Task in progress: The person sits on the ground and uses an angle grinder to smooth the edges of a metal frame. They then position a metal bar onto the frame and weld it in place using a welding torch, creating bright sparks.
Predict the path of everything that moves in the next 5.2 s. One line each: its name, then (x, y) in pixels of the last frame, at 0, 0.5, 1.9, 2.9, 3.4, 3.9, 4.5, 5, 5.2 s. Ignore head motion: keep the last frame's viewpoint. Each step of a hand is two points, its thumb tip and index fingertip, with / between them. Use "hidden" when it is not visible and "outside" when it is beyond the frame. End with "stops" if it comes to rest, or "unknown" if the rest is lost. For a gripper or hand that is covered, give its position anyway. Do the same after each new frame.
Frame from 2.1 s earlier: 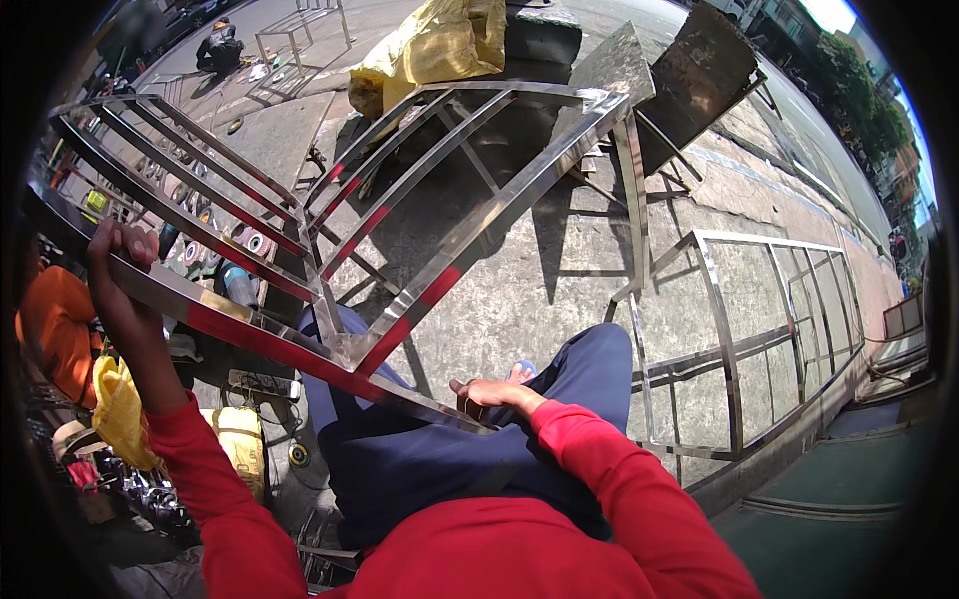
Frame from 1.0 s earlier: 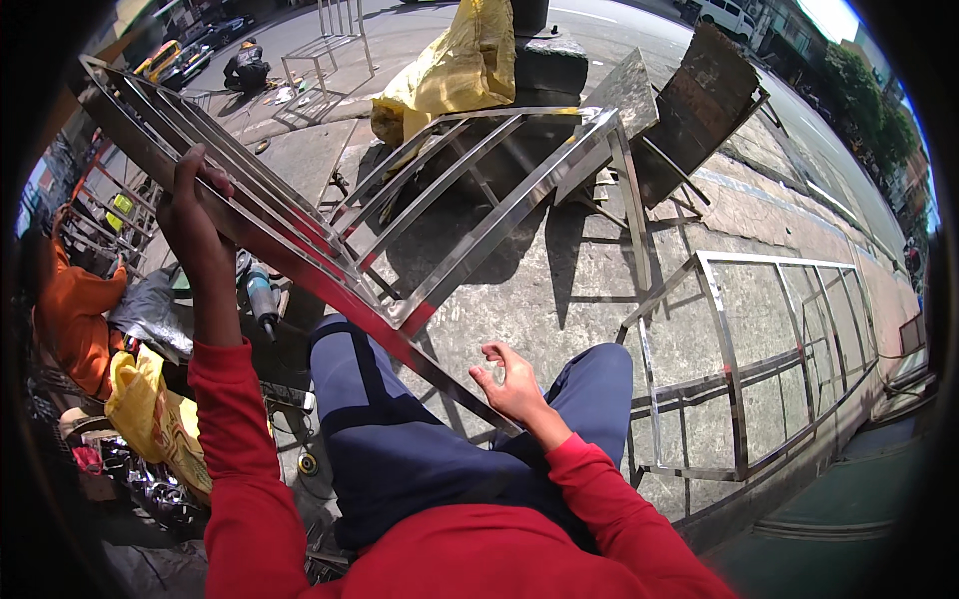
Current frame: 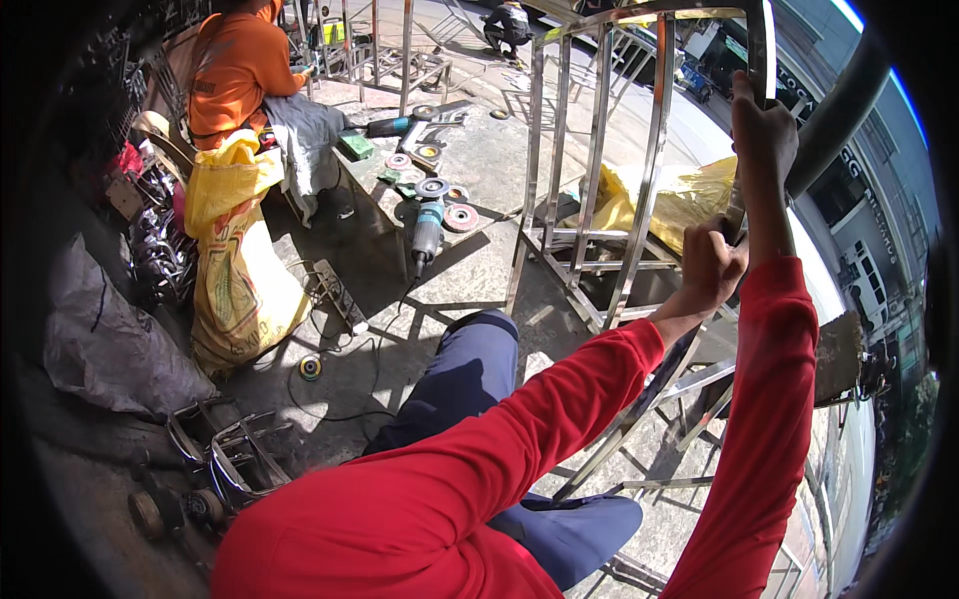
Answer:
stainless steel chair frame: (577, 282) (580, 296) (613, 357) (650, 394) hidden hidden hidden hidden hidden
left hand: (747, 235)/(734, 241) (753, 288)/(731, 276) (714, 248)/(709, 276) (707, 327)/(695, 338) (720, 346)/(705, 351) (727, 344)/(711, 350) (742, 342)/(718, 353) (809, 317)/(772, 309) (801, 327)/(764, 318)
right hand: (730, 72)/(743, 114) (792, 150)/(794, 170) (840, 406)/(817, 427) (807, 474)/(787, 481) (798, 479)/(781, 487) (804, 477)/(790, 479) (800, 487)/(788, 483) (792, 493)/(774, 495) (788, 498)/(767, 504)

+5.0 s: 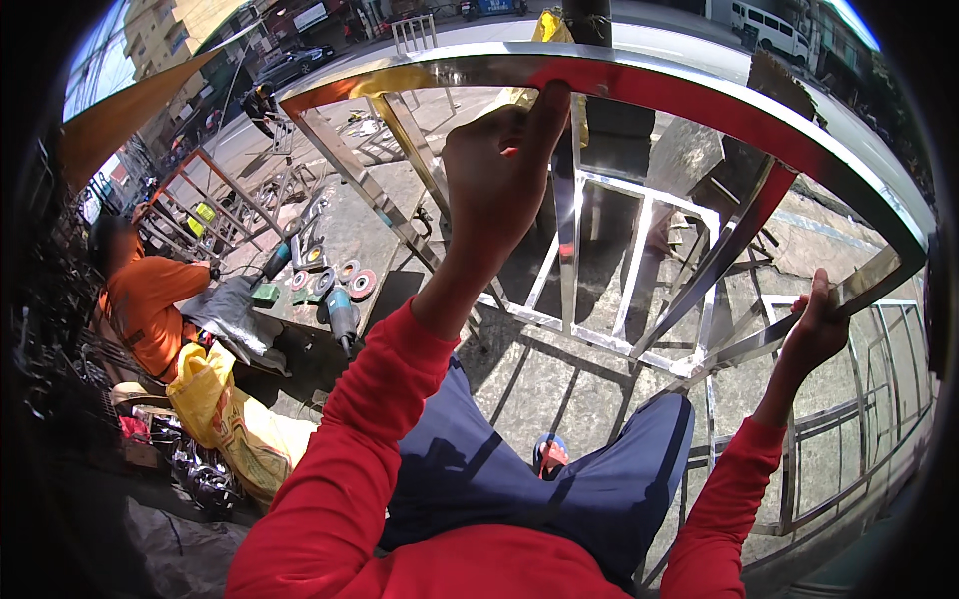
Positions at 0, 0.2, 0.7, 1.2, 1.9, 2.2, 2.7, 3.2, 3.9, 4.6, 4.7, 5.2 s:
left hand: (568, 95)/(556, 131) (564, 115)/(545, 149) (541, 157)/(533, 175) (540, 172)/(538, 179) (528, 183)/(535, 201) (534, 178)/(535, 192) (540, 170)/(541, 184) (535, 174)/(537, 185) (380, 178)/(427, 193) (347, 245)/(398, 278) (338, 255)/(395, 282) (314, 305)/(377, 298)
right hand: (822, 272)/(806, 289) (822, 281)/(804, 306) (821, 305)/(803, 327) (822, 316)/(804, 334) (821, 325)/(806, 343) (823, 327)/(805, 345) (821, 324)/(806, 340) (819, 324)/(805, 342) (819, 319)/(805, 329) (828, 312)/(815, 315) (829, 315)/(816, 319) (832, 339)/(818, 352)

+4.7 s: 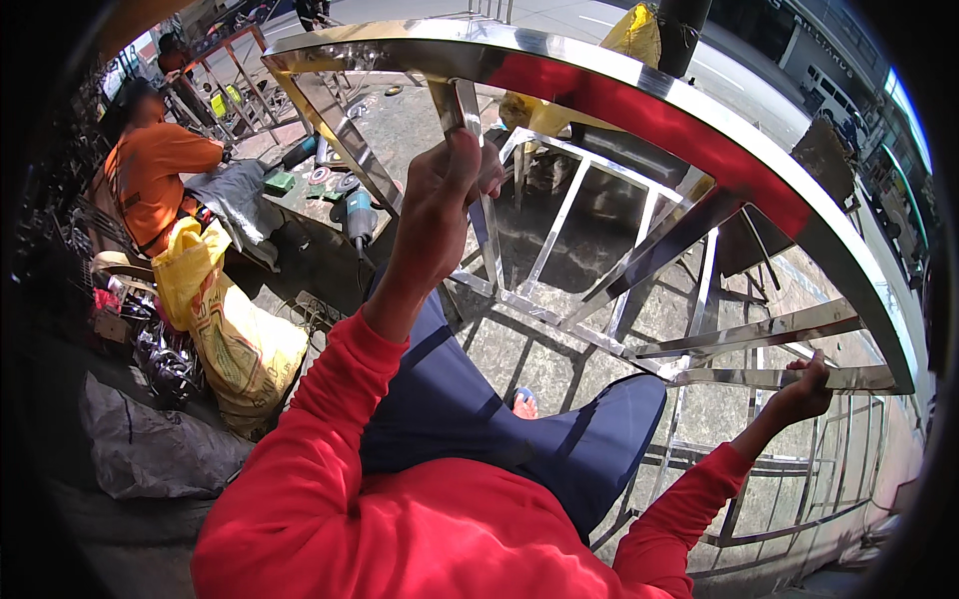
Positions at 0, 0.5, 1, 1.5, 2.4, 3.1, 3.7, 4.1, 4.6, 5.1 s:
left hand: (458, 128)/(490, 177) (417, 166)/(471, 185) (437, 133)/(467, 151) (514, 98)/(535, 146) (519, 41)/(530, 72) (424, 32)/(443, 56) (467, 45)/(485, 92) (381, 134)/(379, 153) (374, 239)/(363, 243) (325, 248)/(326, 255)
right hand: (818, 353)/(806, 353) (817, 373)/(803, 380) (820, 281)/(810, 293) (811, 262)/(803, 264) (789, 201)/(780, 202) (741, 199)/(731, 219) (772, 211)/(765, 222) (758, 267)/(763, 271) (610, 363)/(615, 369) (562, 358)/(572, 366)

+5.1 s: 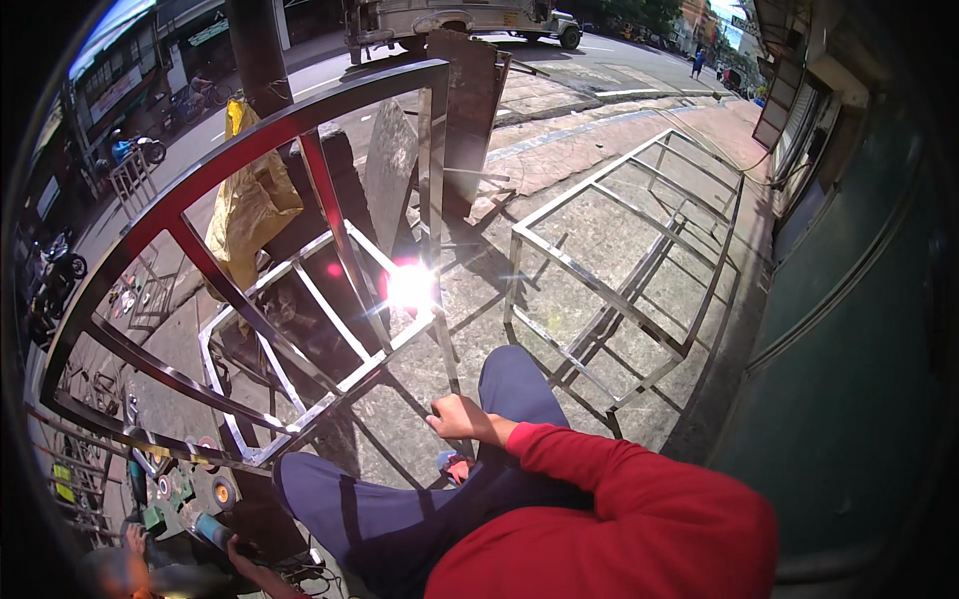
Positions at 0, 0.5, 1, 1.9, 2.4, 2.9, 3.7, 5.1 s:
left hand: (227, 537)/(234, 540) (303, 569)/(287, 565) (413, 540)/(375, 508) (465, 454)/(447, 421) (466, 402)/(427, 367) (438, 362)/(409, 338) (427, 363)/(402, 341) (437, 356)/(409, 340)
right hand: (423, 422)/(436, 416) (298, 534)/(293, 502) (340, 463)/(309, 478) (420, 374)/(415, 357) (372, 345)/(396, 312) (348, 280)/(373, 250) (333, 281)/(365, 254) (343, 266)/(368, 250)

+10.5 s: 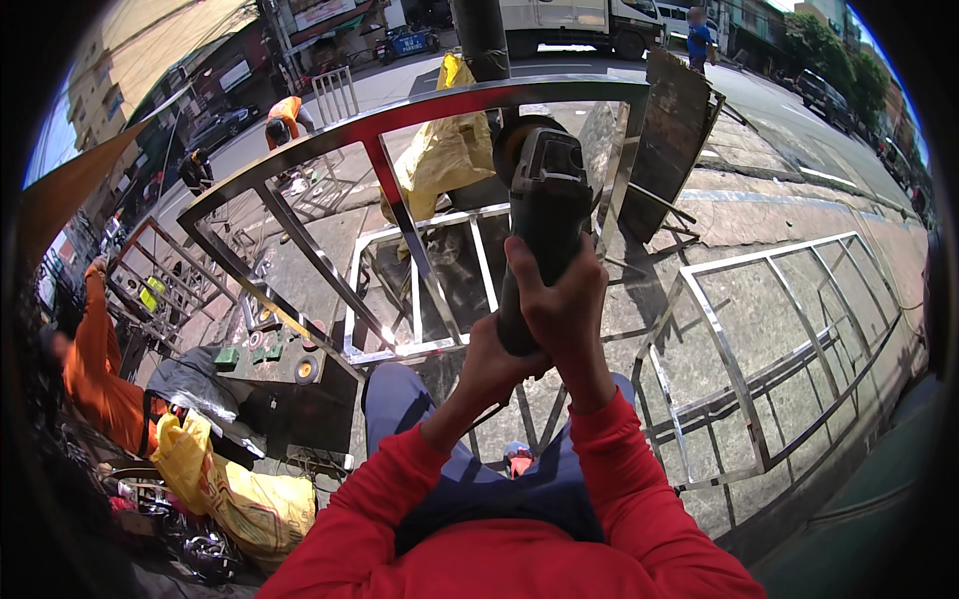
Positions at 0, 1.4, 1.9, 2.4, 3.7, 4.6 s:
right hand: (514, 244)/(539, 239) (505, 232)/(536, 225) (496, 237)/(531, 228) (488, 244)/(530, 238) (496, 247)/(526, 238) (507, 243)/(531, 235)

